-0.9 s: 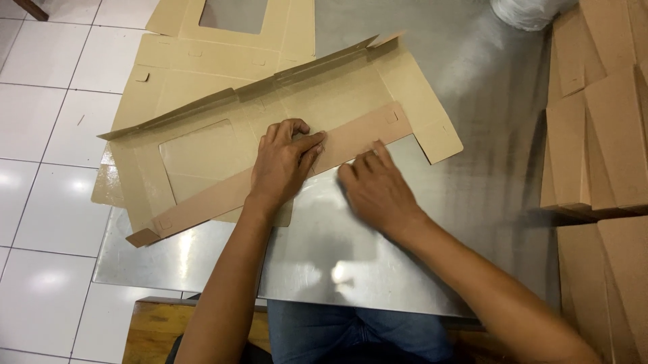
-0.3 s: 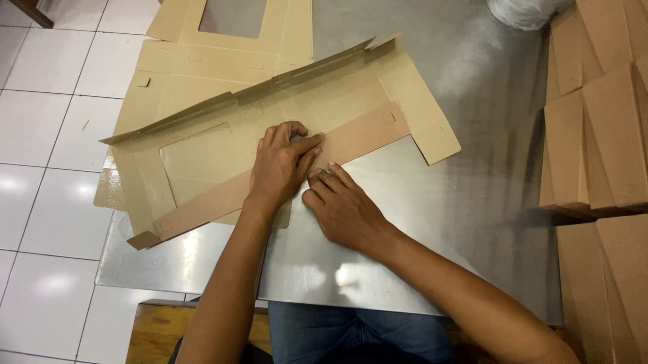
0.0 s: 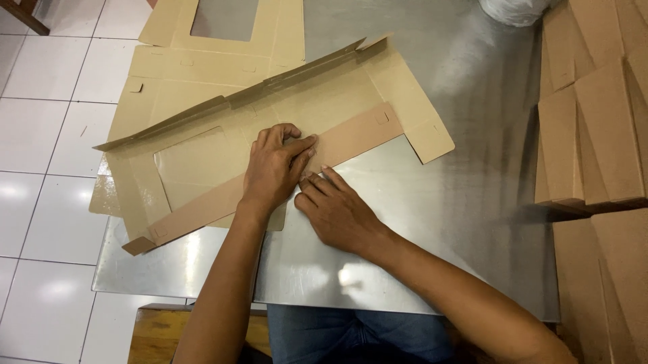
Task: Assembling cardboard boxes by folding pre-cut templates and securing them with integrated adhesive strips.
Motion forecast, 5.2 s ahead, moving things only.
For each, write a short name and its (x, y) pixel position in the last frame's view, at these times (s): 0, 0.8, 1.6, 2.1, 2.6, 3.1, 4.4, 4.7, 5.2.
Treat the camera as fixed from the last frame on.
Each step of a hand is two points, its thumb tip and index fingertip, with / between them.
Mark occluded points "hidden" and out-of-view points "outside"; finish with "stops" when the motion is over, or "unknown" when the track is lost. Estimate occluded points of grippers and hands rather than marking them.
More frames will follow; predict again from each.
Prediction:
partly folded cardboard box template with window: (273, 141) (270, 140) (292, 128) (291, 123) (276, 129) (278, 129) (275, 125) stops
left hand: (311, 153)/(315, 143) (311, 154)/(314, 142) (324, 141)/(305, 144) (314, 139)/(293, 141) (362, 162)/(366, 154) (403, 153)/(391, 153) (398, 141)/(398, 131) stops
right hand: (305, 205)/(303, 202) (419, 149)/(419, 137) (461, 148)/(458, 121) (462, 171)/(440, 154) (439, 171)/(434, 157) (424, 148)/(436, 157) (417, 174)/(416, 175) (432, 174)/(431, 177) (409, 175)/(407, 174)

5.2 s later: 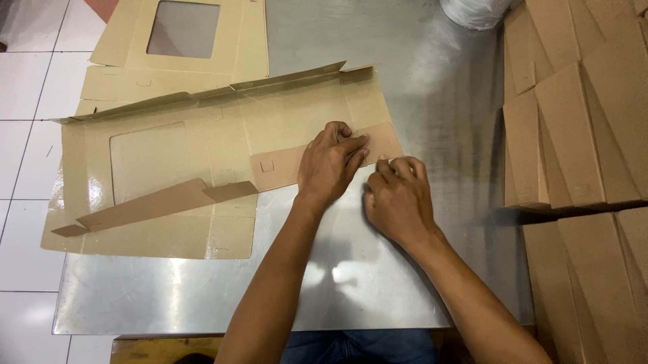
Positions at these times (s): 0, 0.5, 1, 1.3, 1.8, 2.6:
partly folded cardboard box template with window: (233, 146) (234, 145) (233, 145) (233, 145) (231, 150) (244, 166)
left hand: (364, 153)/(364, 143) (364, 153)/(364, 143) (363, 153)/(363, 142) (363, 153)/(363, 143) (365, 163)/(366, 149) (362, 196)/(364, 195)
right hand: (377, 188)/(375, 187) (385, 188)/(384, 196) (400, 182)/(398, 186) (372, 191)/(370, 196) (411, 153)/(403, 150) (213, 111)/(221, 108)

